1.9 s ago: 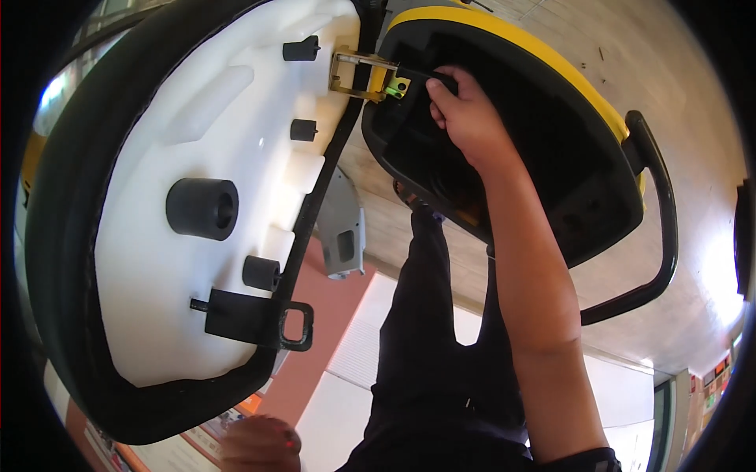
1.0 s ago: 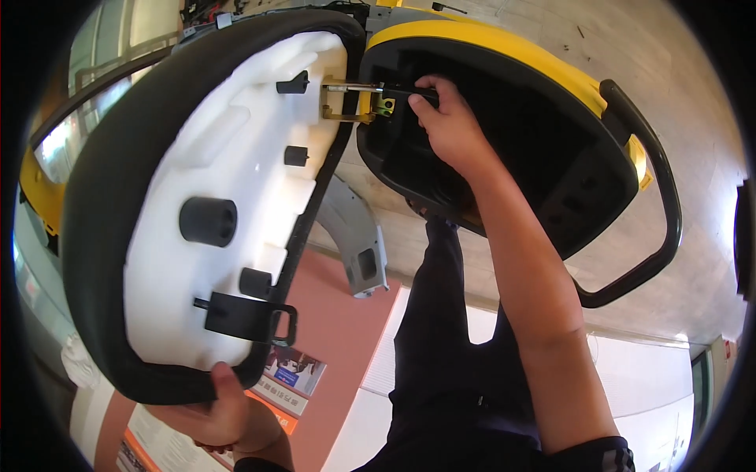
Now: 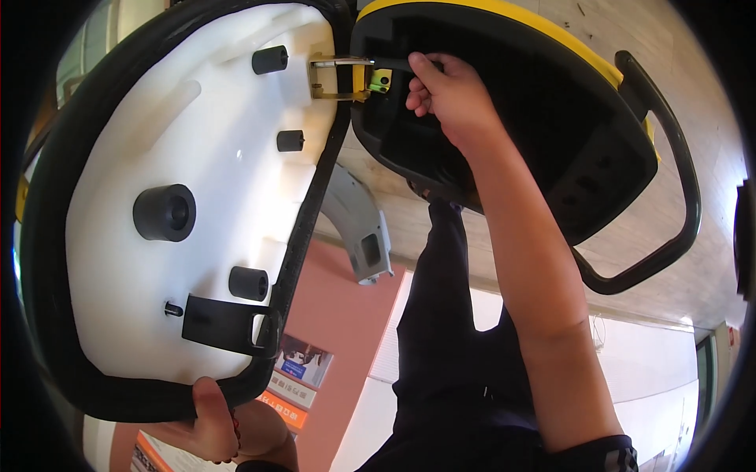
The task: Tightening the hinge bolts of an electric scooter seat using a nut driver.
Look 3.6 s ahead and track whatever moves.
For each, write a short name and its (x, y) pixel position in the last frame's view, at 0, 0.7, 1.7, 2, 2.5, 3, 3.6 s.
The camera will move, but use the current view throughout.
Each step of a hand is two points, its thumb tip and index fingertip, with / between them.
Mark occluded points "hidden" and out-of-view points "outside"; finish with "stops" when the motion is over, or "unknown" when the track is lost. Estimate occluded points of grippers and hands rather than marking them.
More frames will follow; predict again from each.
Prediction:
left hand: (197, 376)/(102, 331) (187, 384)/(102, 347) (195, 386)/(103, 343) (181, 378)/(98, 343) (178, 382)/(101, 356) (175, 385)/(104, 356) (173, 386)/(98, 357)
right hand: (416, 54)/(411, 61) (412, 57)/(411, 61) (418, 55)/(411, 75) (413, 58)/(414, 77) (421, 51)/(409, 64) (411, 59)/(411, 71) (409, 63)/(406, 81)

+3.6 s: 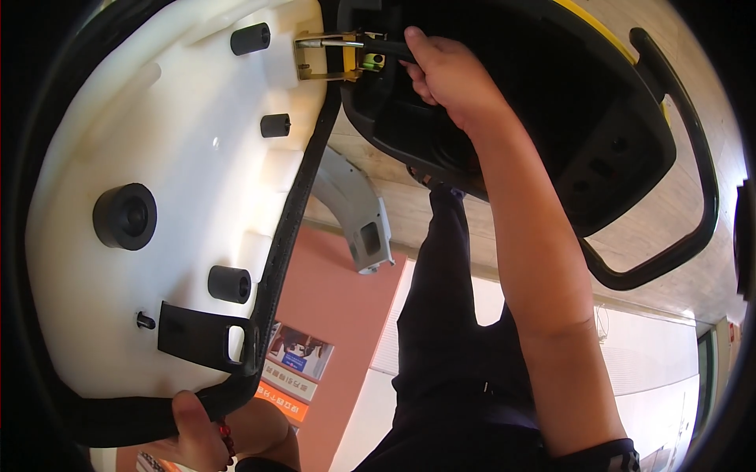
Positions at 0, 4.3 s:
right hand: (402, 40)/(400, 60) (403, 34)/(410, 36)

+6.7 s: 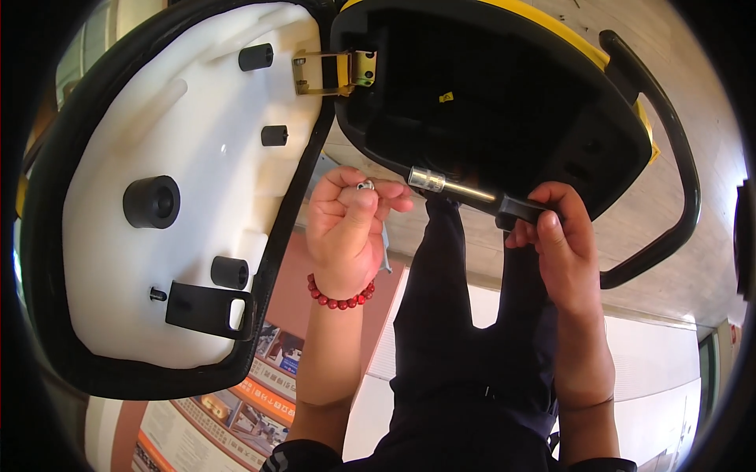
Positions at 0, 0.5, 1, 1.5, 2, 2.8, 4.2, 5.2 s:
black-handled nut driver: (496, 203) (478, 207) (469, 215) (457, 205) (399, 98) (368, 85) (361, 84) (362, 80)
small silver nut: (365, 186) (389, 191) (387, 195) hidden hidden hidden hidden hidden
left hand: (365, 196)/(365, 175) (389, 202)/(388, 176) (382, 200)/(383, 181) (379, 194)/(379, 173) (327, 93)/(329, 84) (340, 117)/(308, 93) (379, 82)/(396, 81) (379, 77)/(395, 75)
right hand: (542, 213)/(530, 199) (525, 218)/(521, 202) (511, 229)/(515, 213) (499, 221)/(497, 210) (439, 113)/(441, 97) (398, 90)/(397, 82) (393, 74)/(394, 89) (393, 67)/(407, 80)

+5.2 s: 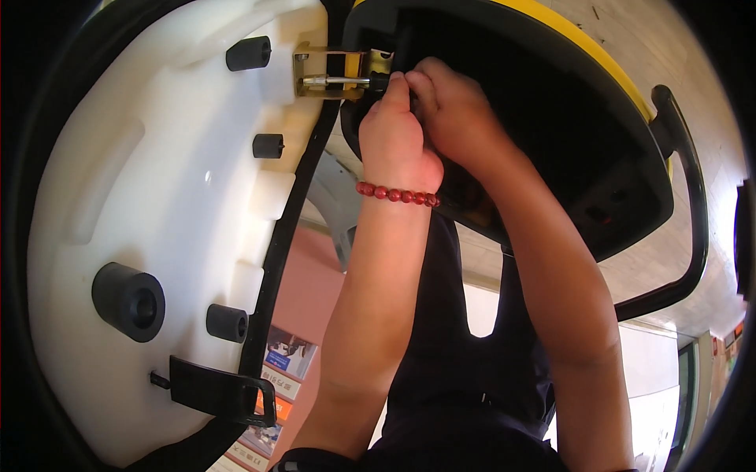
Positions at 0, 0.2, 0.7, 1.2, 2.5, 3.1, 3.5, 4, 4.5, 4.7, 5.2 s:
left hand: (392, 79)/(409, 78) (399, 82)/(419, 96) (393, 82)/(419, 91) (393, 79)/(411, 84) (394, 80)/(408, 83) (384, 82)/(406, 77) (403, 129)/(408, 114) (358, 131)/(349, 130) (362, 132)/(355, 131) (362, 134)/(355, 131) (392, 120)/(389, 107)
right hand: (411, 71)/(423, 85) (411, 81)/(413, 109) (417, 80)/(416, 110) (425, 81)/(425, 114) (427, 81)/(421, 102) (414, 88)/(426, 94) (409, 77)/(421, 96) (400, 73)/(410, 106) (401, 77)/(409, 68) (401, 79)/(404, 78) (405, 83)/(403, 67)

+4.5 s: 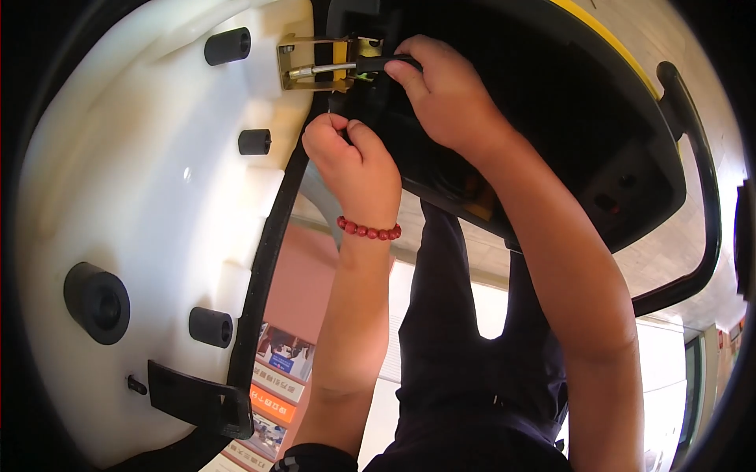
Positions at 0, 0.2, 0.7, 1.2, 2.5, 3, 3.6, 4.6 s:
left hand: (353, 124)/(345, 122) (353, 126)/(345, 123) (381, 108)/(379, 95) (376, 65)/(397, 67) (388, 75)/(405, 77) (392, 74)/(414, 72) (382, 85)/(405, 89) (388, 74)/(403, 77)
right hand: (390, 63)/(399, 55) (390, 66)/(395, 66) (394, 69)/(391, 53) (404, 72)/(406, 50) (410, 73)/(404, 72) (412, 65)/(416, 86) (410, 69)/(408, 94) (418, 61)/(412, 101)

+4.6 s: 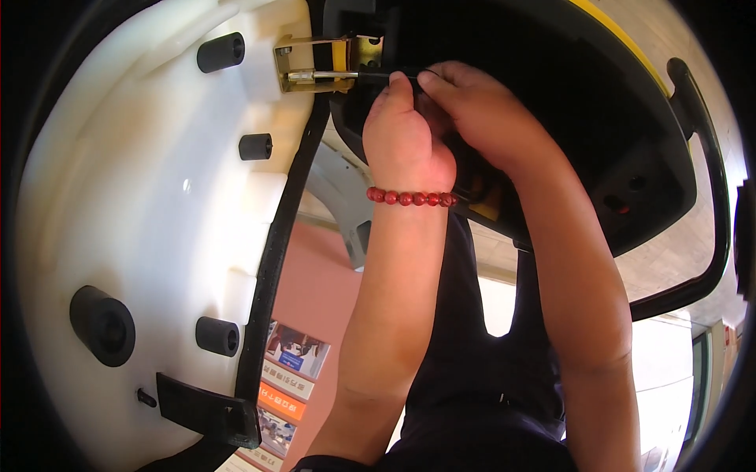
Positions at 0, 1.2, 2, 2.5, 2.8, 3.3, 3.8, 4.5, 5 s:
left hand: (395, 74)/(410, 76) (393, 69)/(414, 67) (395, 65)/(417, 64) (389, 69)/(410, 67) (388, 69)/(412, 67) (385, 78)/(412, 79) (393, 74)/(420, 74) (387, 88)/(409, 90) (401, 85)/(419, 81)
right hand: (425, 60)/(420, 101) (432, 62)/(429, 99) (429, 60)/(427, 96) (425, 61)/(425, 88) (431, 60)/(431, 96) (419, 65)/(419, 96) (423, 83)/(421, 84) (406, 67)/(417, 99) (415, 73)/(412, 75)

